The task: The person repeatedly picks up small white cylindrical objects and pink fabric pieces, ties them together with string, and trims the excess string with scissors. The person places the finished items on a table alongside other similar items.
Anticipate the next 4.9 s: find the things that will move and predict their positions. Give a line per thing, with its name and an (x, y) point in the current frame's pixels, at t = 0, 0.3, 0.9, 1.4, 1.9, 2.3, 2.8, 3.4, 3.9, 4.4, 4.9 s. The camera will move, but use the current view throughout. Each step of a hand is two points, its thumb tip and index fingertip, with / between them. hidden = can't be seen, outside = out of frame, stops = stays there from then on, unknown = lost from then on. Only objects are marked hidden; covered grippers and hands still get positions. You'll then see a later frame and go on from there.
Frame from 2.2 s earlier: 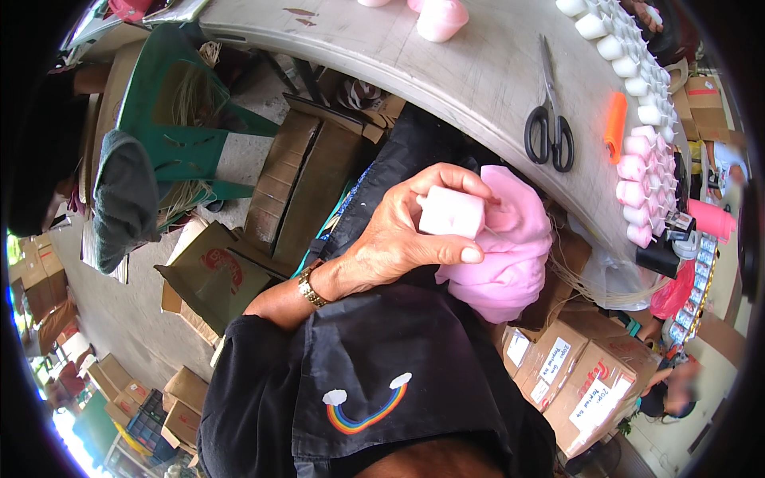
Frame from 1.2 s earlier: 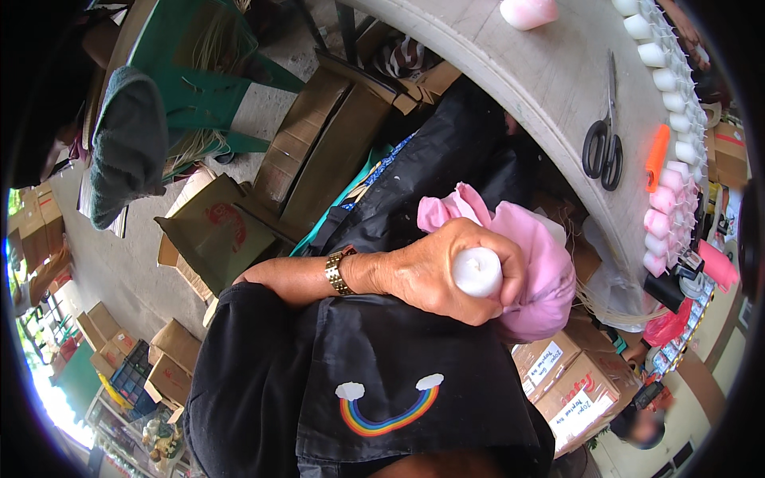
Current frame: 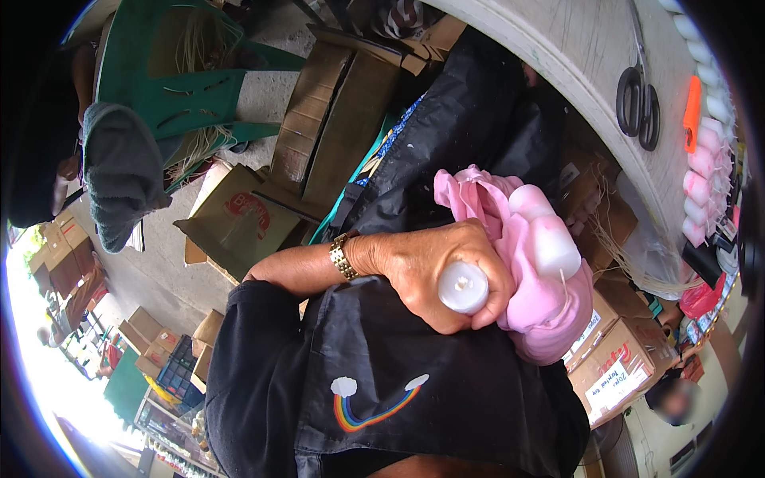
black-handled scissors: (639, 79) (639, 79) (639, 79) (639, 79) (656, 118) (674, 231) (636, 197) (636, 204) (599, 173) (499, 209) (508, 231)
pink cloth: (526, 272) (526, 273) (517, 216) (537, 199) (487, 206) stops
small white and pink candle: (463, 287) (462, 284) (439, 243) (487, 175) (508, 179) (516, 175) (515, 188) (515, 189) (470, 144) (417, 186) (355, 238)
small white and pink candle: (553, 247) (549, 248) (542, 156) hidden hidden hidden hidden hidden hidden hidden hidden
small white and pink candle: (530, 206) (525, 207) (525, 135) (518, 131) stops
white wick string: (563, 293) (559, 291) hidden hidden hidden hidden hidden hidden hidden (407, 167) (425, 161)
left hand: (465, 330)/(463, 323) (460, 330)/(462, 322) (450, 295)/(455, 248) (510, 207)/(498, 150) (529, 217)/(531, 173) (533, 186)/(527, 165) (534, 198)/(528, 183) (535, 185)/(530, 169) (491, 176)/(487, 135) (386, 175)/(380, 154) (398, 208)/(419, 219)
right hand: (491, 237)/(514, 197) (486, 239)/(509, 197) (475, 214)/(492, 174) (543, 256)/(541, 239) (630, 125)/(658, 99) (680, 217)/(672, 204) (624, 183)/(628, 182) (646, 187)/(632, 180) (581, 172)/(572, 148) (514, 255)/(471, 211) (539, 312)/(493, 225)

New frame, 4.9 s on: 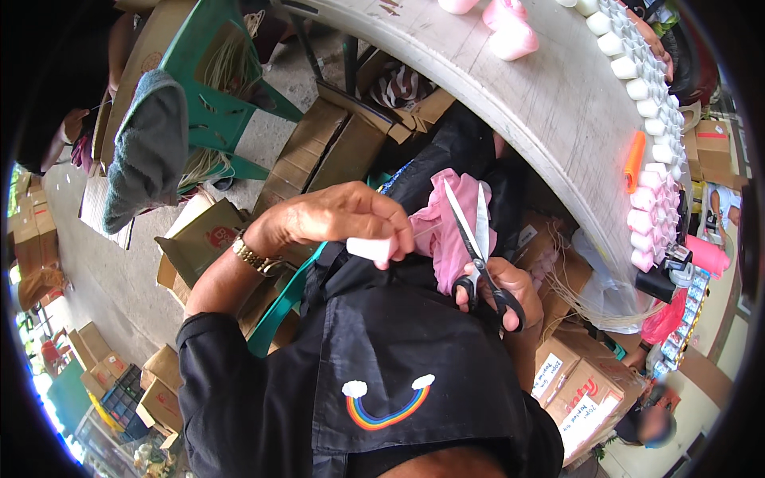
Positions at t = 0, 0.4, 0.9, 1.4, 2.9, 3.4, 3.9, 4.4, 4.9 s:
black-handled scissors: (479, 263) (468, 267) (464, 252) (459, 246) (580, 97) stops
pink cloth: (448, 227) (448, 227) (448, 227) (448, 227) (448, 227) (453, 232) (454, 260) stops
small white and pink candle: (372, 247) (402, 210) (413, 213) (413, 214) (647, 155) stops
white wick string: (412, 210) (436, 200) (447, 202) (444, 201) hidden hidden hidden (501, 247) (486, 217)
left hand: (397, 237)/(408, 252) (399, 176)/(453, 187) (418, 179)/(468, 187) (411, 183)/(465, 186) (434, 221)/(442, 215) (438, 202)/(444, 198) (500, 208)/(500, 222) (490, 250)/(488, 253) (481, 215)/(485, 215)
right hand: (509, 328)/(465, 263) (472, 324)/(467, 269) (461, 305)/(462, 252) (464, 295)/(457, 251) (649, 151)/(651, 140) (467, 232)/(471, 217) (484, 244)/(478, 237) (516, 243)/(517, 241) (487, 234)/(491, 233)

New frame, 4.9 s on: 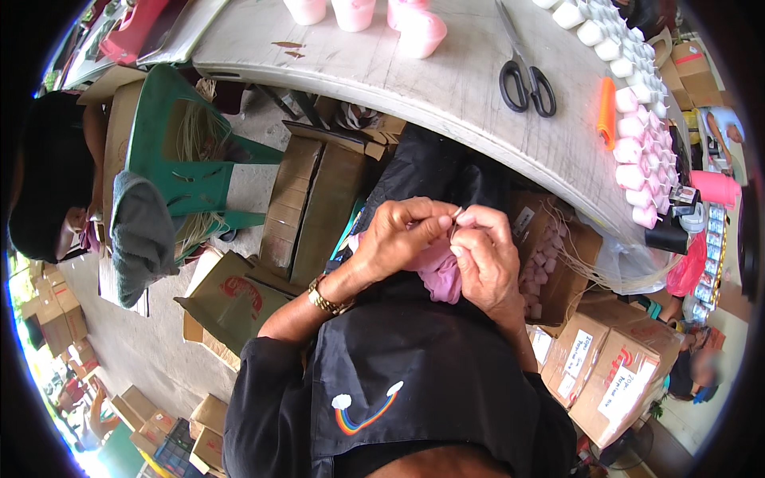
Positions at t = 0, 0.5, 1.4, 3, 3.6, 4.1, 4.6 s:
white wick string: (455, 220) (455, 225) (444, 217) (440, 205) (440, 203) (448, 214) (451, 214)
left hand: (449, 219)/(458, 217) (449, 234)/(449, 223) (437, 222)/(435, 216) (432, 210)/(426, 202) (430, 210)/(431, 208) (437, 220)/(435, 214) (440, 219)/(439, 214)
right hand: (460, 237)/(463, 235) (464, 219)/(467, 217) (453, 217)/(451, 210) (446, 205)/(448, 199) (446, 199)/(445, 197) (456, 201)/(457, 201) (455, 207)/(456, 205)

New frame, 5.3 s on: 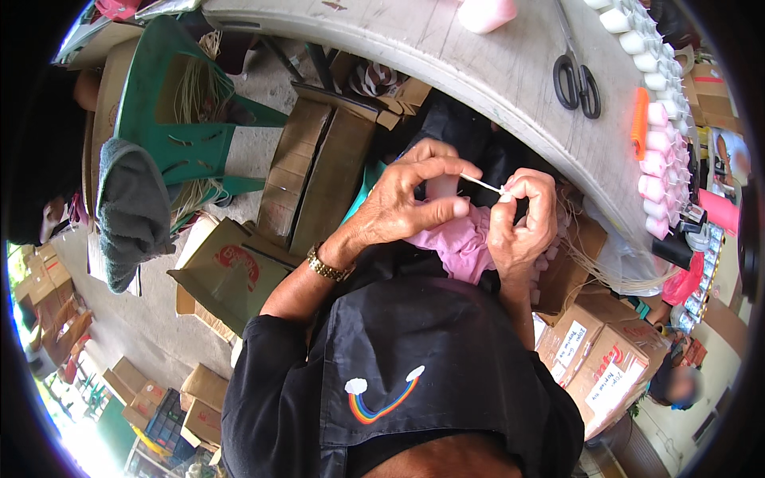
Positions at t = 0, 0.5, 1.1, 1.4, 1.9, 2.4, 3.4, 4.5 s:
pink cloth: (458, 240) (458, 240) (491, 243) (534, 261) (521, 261) (513, 239) (516, 227) (515, 282)
small white and pink candle: (441, 188) (483, 188) (479, 201) (476, 210) (469, 228) (467, 233) (463, 241) (445, 287)
small white and pink candle: hidden hidden (483, 194) (485, 186) (488, 173) (490, 160) (542, 169) (516, 250)
white wick string: (484, 184) (531, 194) (455, 196) hidden hidden hidden (504, 235) (469, 215)
left hand: (463, 215)/(470, 178) (481, 212)/(484, 171) (454, 204)/(466, 181) (424, 182)/(426, 182) (439, 235)/(456, 231) (489, 265)/(500, 263) (489, 266)/(495, 236) (468, 325)/(479, 295)
right hand: (507, 197)/(514, 189) (558, 210)/(560, 205) (524, 212)/(511, 222) (557, 250)/(534, 251) (537, 238)/(518, 230) (521, 206)/(500, 190) (540, 236)/(521, 198) (527, 266)/(520, 226)

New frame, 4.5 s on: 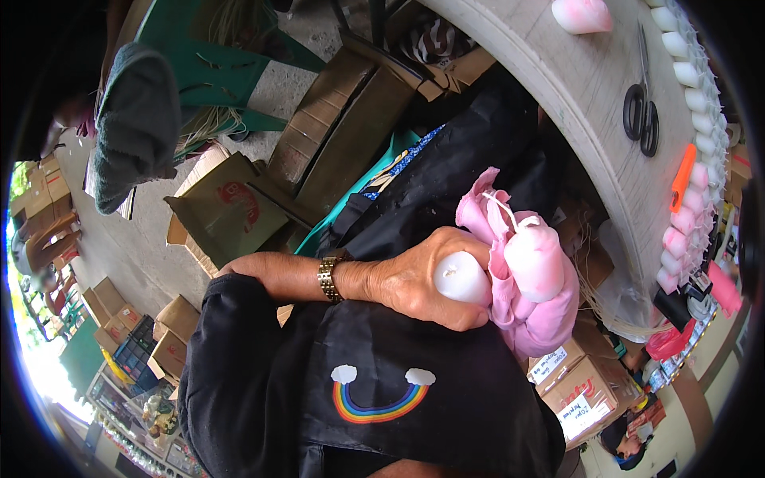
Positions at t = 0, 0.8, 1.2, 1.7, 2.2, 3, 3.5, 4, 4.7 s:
black-handled scissors: (643, 93) (643, 93) (643, 93) (643, 93) (639, 84) (642, 176) (601, 206) (638, 307) (622, 291)
pink cloth: (530, 293) (531, 296) (511, 261) (506, 237) (487, 253) stops
small white and pink candle: (461, 280) (458, 283) (458, 244) (452, 194) (551, 253) (544, 214) (528, 231) (532, 234) (530, 223)
small white and pink candle: (535, 259) (510, 269) (505, 202) (497, 182) hidden hidden hidden hidden hidden
white wick string: (502, 210) (481, 227) (485, 174) hidden hidden hidden hidden hidden hidden
left hand: (475, 326)/(494, 297) (465, 328)/(480, 307) (472, 279)/(467, 255) (492, 238)/(477, 162) (551, 304)/(568, 235) (557, 248)/(562, 208) (525, 259)/(536, 234) (522, 266)/(529, 246) (524, 249)/(524, 236)
right hand: (542, 279)/(545, 236) (504, 246)/(510, 209) (505, 252)/(513, 218) (487, 254)/(487, 233) (633, 79)/(660, 75) (616, 169)/(670, 135) (570, 221)/(653, 178) (622, 285)/(682, 308) (616, 272)/(661, 297)

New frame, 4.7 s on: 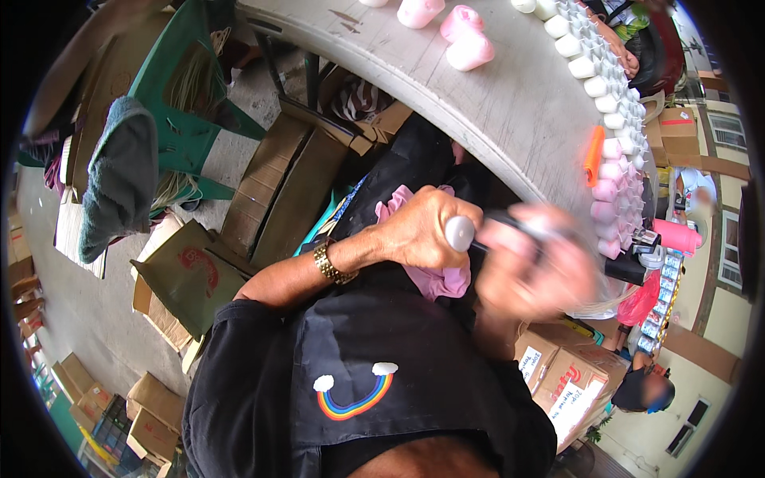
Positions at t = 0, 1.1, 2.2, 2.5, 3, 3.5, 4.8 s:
black-handled scissors: (532, 239) (440, 258) (441, 264) (438, 253) (432, 252) (414, 253) (426, 270)
small white and pink candle: (459, 232) (371, 231) (393, 215) (397, 216) (397, 216) (396, 196) (609, 150)
white wick string: hidden (409, 219) (419, 202) (423, 202) (422, 203) (428, 190) hidden
left hand: (459, 254)/(457, 244) (386, 221)/(397, 234) (388, 194)/(437, 189) (392, 195)/(442, 192) (394, 192)/(439, 197) (399, 179)/(420, 187) (598, 156)/(611, 136)
right hand: (525, 229)/(569, 232) (450, 285)/(451, 264) (441, 307)/(434, 273) (431, 292)/(429, 259) (417, 286)/(423, 258) (429, 278)/(432, 253) (407, 224)/(406, 205)

